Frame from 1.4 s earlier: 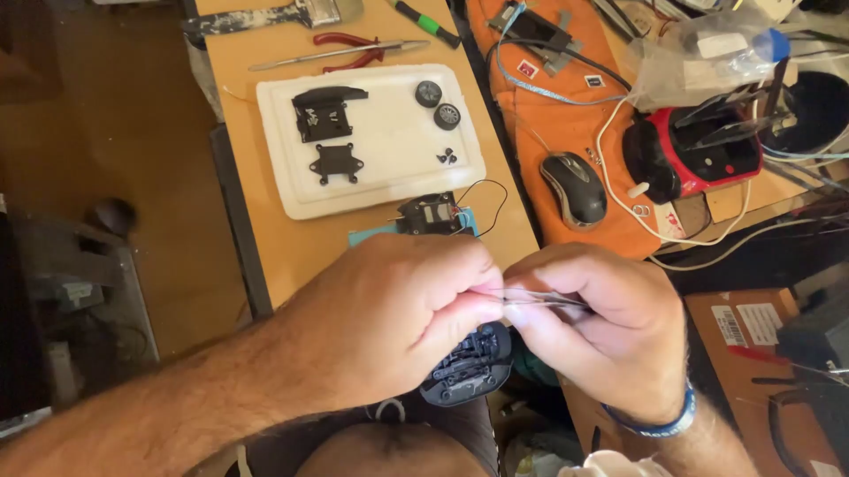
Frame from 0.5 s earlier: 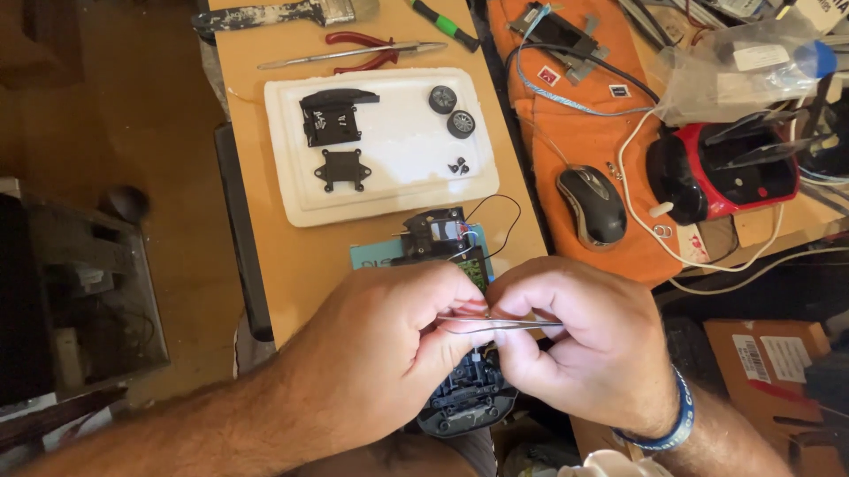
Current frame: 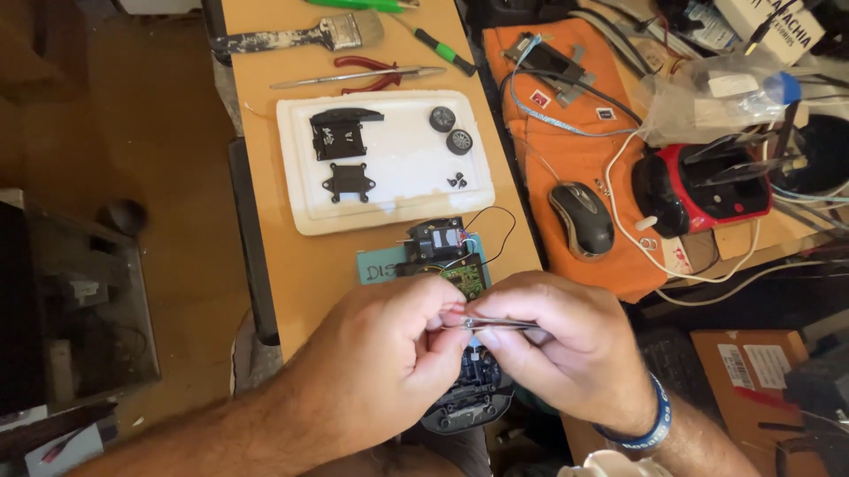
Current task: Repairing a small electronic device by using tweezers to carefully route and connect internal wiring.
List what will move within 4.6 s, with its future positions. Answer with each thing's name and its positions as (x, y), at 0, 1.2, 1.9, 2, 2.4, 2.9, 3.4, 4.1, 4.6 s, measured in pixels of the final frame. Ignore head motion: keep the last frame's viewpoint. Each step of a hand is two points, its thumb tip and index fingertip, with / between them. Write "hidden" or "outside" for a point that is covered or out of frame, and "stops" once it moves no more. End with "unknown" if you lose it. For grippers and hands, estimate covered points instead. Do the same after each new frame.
metal tweezers: (488, 322) (526, 380) (497, 348) (489, 350) (474, 344) (468, 352) (472, 343) (470, 335) (471, 330)
small wire spring: (468, 323) (489, 373) (479, 379) (477, 383) (467, 387) (460, 387) (464, 382) (462, 371) hidden
left hand: (453, 327)/(441, 333) (468, 377)/(471, 385) (460, 393)/(459, 416) (458, 394)/(459, 417) (452, 404)/(450, 404) (438, 395)/(440, 410) (438, 390)/(437, 409) (428, 375)/(429, 401) (430, 370)/(422, 406)
right hand: (482, 329)/(476, 309) (515, 374)/(503, 359) (489, 375)/(495, 368) (485, 377)/(499, 370) (471, 374)/(494, 363) (471, 380)/(487, 365) (477, 369)/(493, 359) (474, 362)/(486, 349) (469, 361)/(484, 350)

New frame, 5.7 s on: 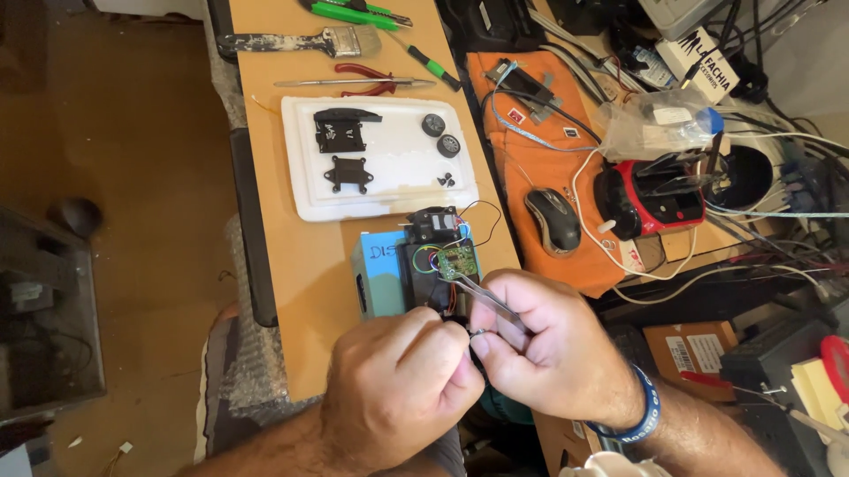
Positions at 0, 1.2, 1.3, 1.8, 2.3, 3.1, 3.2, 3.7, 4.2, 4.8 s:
metal tweezers: (488, 301) (471, 307) (475, 306) (487, 305) (481, 304) (488, 309) (488, 311) (489, 308) (477, 323) (490, 314)
left hand: (439, 331)/(432, 373) (441, 343)/(443, 373) (441, 338)/(438, 374) (438, 334)/(432, 369) (435, 338)/(426, 369) (430, 335)/(430, 375) (431, 337)/(425, 377) (445, 347)/(454, 349) (443, 347)/(443, 350) (424, 384)/(419, 372)

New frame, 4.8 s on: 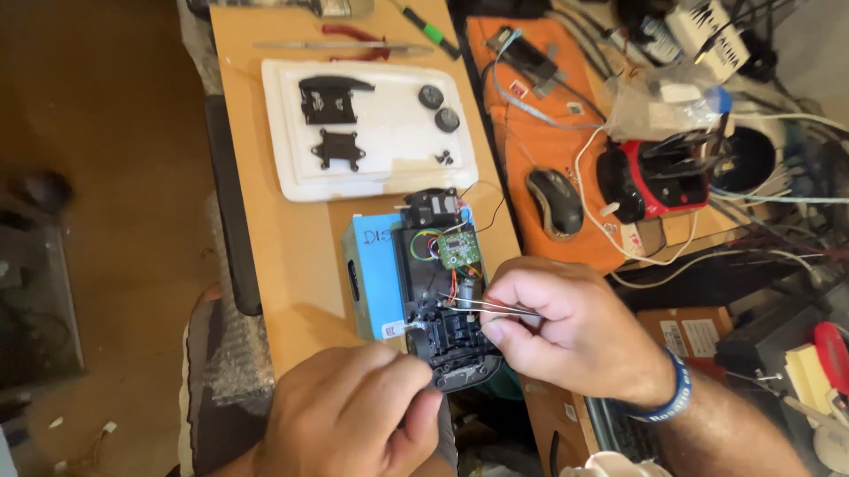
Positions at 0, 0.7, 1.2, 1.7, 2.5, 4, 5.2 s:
metal tweezers: (496, 309) (555, 314) (525, 339) (495, 408) (556, 357) (562, 375) (551, 359)
left hand: (429, 391)/(421, 376) (401, 397)/(394, 385) (466, 404)/(472, 383) (462, 375)/(473, 351) (416, 403)/(396, 379) (452, 368)/(456, 370) (432, 357)/(447, 362)
right hand: (484, 319)/(503, 327) (542, 326)/(548, 342) (518, 348)/(526, 349) (509, 387)/(501, 392) (545, 351)/(547, 363) (555, 380)/(542, 385) (543, 371)/(528, 376)

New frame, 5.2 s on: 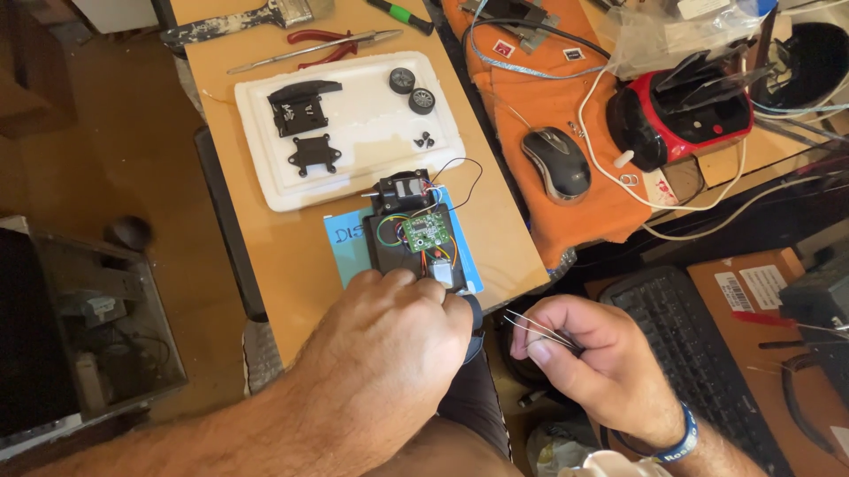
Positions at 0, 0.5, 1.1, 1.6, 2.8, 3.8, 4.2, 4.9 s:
metal tweezers: (544, 331) (541, 328) (536, 332) (528, 327) (521, 320) (472, 387) (478, 398) (475, 421)
thin black plastic steering link: hidden hidden hidden hidden (389, 321) (422, 405) (438, 416) (434, 413)
left hand: (422, 342)/(436, 345) (442, 349)/(439, 368) (430, 347)/(427, 370) (415, 347)/(419, 358) (388, 312)/(388, 312) (424, 417)/(411, 383) (425, 443)/(431, 428) (416, 410)/(422, 422)
right hand: (533, 345)/(523, 351) (530, 341)/(522, 347) (525, 341)/(518, 350) (517, 339)/(509, 342) (507, 336)/(506, 351) (461, 391)/(477, 389) (462, 401)/(476, 395) (467, 432)/(469, 403)

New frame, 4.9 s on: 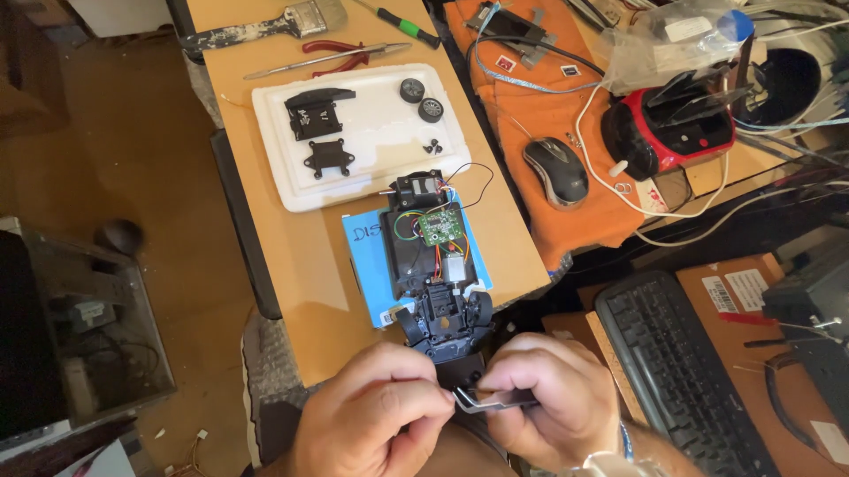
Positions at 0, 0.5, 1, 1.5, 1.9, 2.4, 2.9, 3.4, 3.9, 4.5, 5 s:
metal tweezers: (496, 401) (521, 386) (516, 378) (521, 375) (522, 376) (531, 376) (515, 384) (502, 387) (490, 401) (490, 403) (543, 363)
thin black plastic steering link: (458, 394) (451, 387) (455, 389) (448, 408) (441, 425) (429, 449) (440, 428) (450, 409) (455, 412) (442, 408) (431, 405)
left hand: (443, 390)/(449, 401) (433, 395)/(430, 390) (431, 390)/(433, 400) (425, 395)/(450, 378) (432, 410)/(433, 402) (425, 444)/(453, 453) (416, 408)/(444, 398) (430, 420)/(437, 399) (424, 411)/(433, 416) (431, 414)/(442, 410) (392, 392)/(410, 408)
right hand: (490, 410)/(487, 388) (505, 387)/(515, 385) (497, 383)/(510, 383) (502, 383)/(514, 380) (503, 382)/(514, 382) (511, 382)/(523, 382) (494, 390)/(508, 393) (487, 395)/(499, 398) (479, 404)/(487, 406) (482, 406)/(487, 403) (523, 370)/(536, 371)

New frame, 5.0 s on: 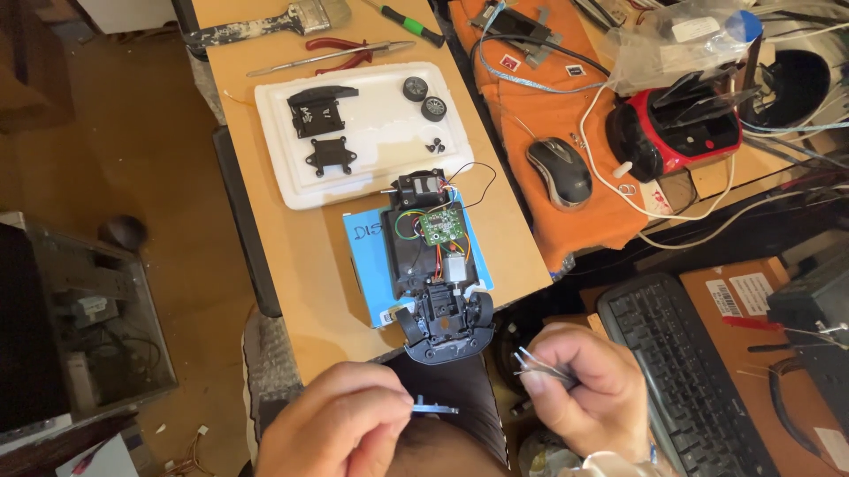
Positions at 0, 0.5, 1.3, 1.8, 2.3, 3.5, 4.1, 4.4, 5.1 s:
metal tweezers: (545, 367) (545, 358) (552, 197) (409, 111) (412, 90) (462, 291) (467, 326) (463, 332) hidden
thin black plastic steering link: (432, 408) (416, 387) (308, 341) (281, 324) (284, 318) (427, 418) (421, 408) hidden hidden
left hand: (393, 394)/(412, 411) (386, 391)/(395, 383) (280, 347)/(281, 345) (252, 330)/(257, 329) (256, 325)/(265, 321) (418, 371)/(405, 404) (405, 370)/(408, 385) (416, 382)/(407, 406) (418, 390)/(411, 409)
right hand: (525, 374)/(538, 374) (526, 365)/(535, 369) (536, 209)/(540, 210) (405, 121)/(404, 116) (401, 106)/(393, 85) (481, 265)/(439, 255) (479, 273)/(450, 283) (465, 287)/(442, 295) (458, 301)/(440, 300)

